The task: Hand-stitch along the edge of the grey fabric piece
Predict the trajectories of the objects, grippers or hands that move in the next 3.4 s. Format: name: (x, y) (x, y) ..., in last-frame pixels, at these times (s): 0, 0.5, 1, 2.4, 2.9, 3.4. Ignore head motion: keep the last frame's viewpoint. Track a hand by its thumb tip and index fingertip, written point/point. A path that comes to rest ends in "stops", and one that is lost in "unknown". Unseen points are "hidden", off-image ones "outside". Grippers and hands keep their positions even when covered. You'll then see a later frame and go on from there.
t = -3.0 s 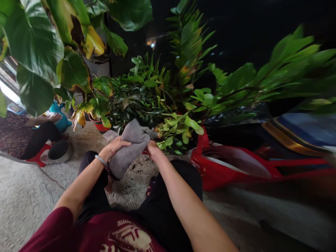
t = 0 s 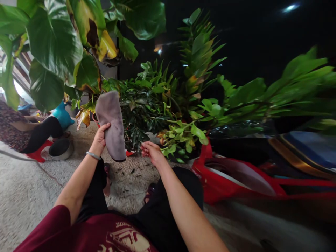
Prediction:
grey cloth: (112, 125) (127, 123) (133, 150) (110, 152) (115, 157) (121, 154)
left hand: (109, 124)/(109, 123) (124, 128)/(126, 124) (131, 148)/(134, 143) (109, 149)/(113, 146) (115, 151)/(117, 147) (118, 152)/(119, 147)

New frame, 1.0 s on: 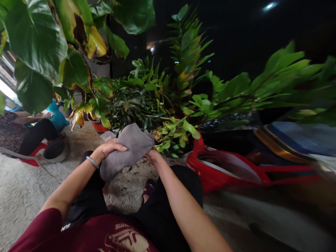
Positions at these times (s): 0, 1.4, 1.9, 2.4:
grey cloth: (128, 149) (106, 152) (111, 156) (116, 154)
left hand: (125, 147)/(129, 142) (104, 149)/(108, 146) (111, 151)/(112, 147) (113, 152)/(114, 146)

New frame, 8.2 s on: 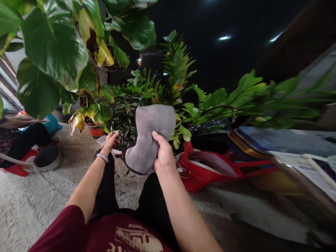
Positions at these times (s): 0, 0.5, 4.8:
grey cloth: (149, 137) (138, 156) (134, 157)
left hand: (119, 133)/(118, 135) (120, 135)/(118, 137) (115, 139)/(111, 131)
right hand: (151, 133)/(150, 131) (142, 145)/(140, 145) (135, 145)/(136, 147)

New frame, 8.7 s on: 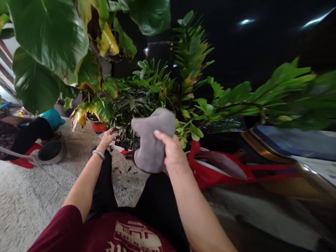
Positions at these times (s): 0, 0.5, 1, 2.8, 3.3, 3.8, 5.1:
grey cloth: (153, 140) (147, 166) (132, 172) (122, 154) (126, 163) (137, 164) (126, 151)
left hand: (118, 135)/(118, 129) (116, 128)/(115, 130) (115, 129)/(115, 129) unknown
right hand: (153, 132)/(153, 131) (150, 150)/(150, 149) (135, 156)/(137, 157) (117, 145)/(117, 144) (124, 156)/(124, 156) (140, 149)/(140, 151) (123, 143)/(123, 143)

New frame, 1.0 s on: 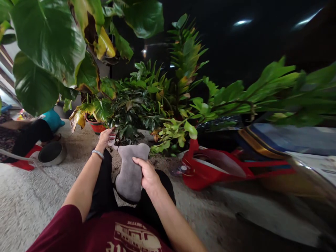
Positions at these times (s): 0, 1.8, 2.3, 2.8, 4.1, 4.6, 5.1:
grey cloth: (131, 171) (120, 153) (125, 162) (135, 162) (123, 149) (128, 153) (123, 152)
right hand: (133, 155)/(135, 155) (115, 144)/(115, 143) (122, 155)/(122, 155) (138, 148)/(138, 150) (120, 142)/(121, 142) (124, 146)/(124, 146) (120, 146)/(121, 146)

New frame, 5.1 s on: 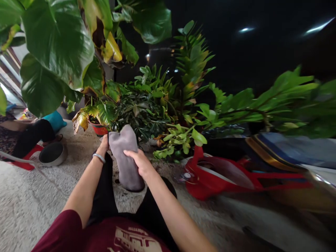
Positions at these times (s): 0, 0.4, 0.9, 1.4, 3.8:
grey cloth: (126, 157) (148, 134) (162, 127) (157, 134) (139, 146)
left hand: (116, 132)/(115, 137) (120, 133)/(119, 136) (122, 134)/(122, 137) (127, 137)/(128, 135) (125, 136)/(122, 138)
right hand: (123, 151)/(124, 151) (148, 134)/(149, 131) (162, 128)/(164, 126) (155, 135)/(157, 132) (142, 139)/(141, 139)

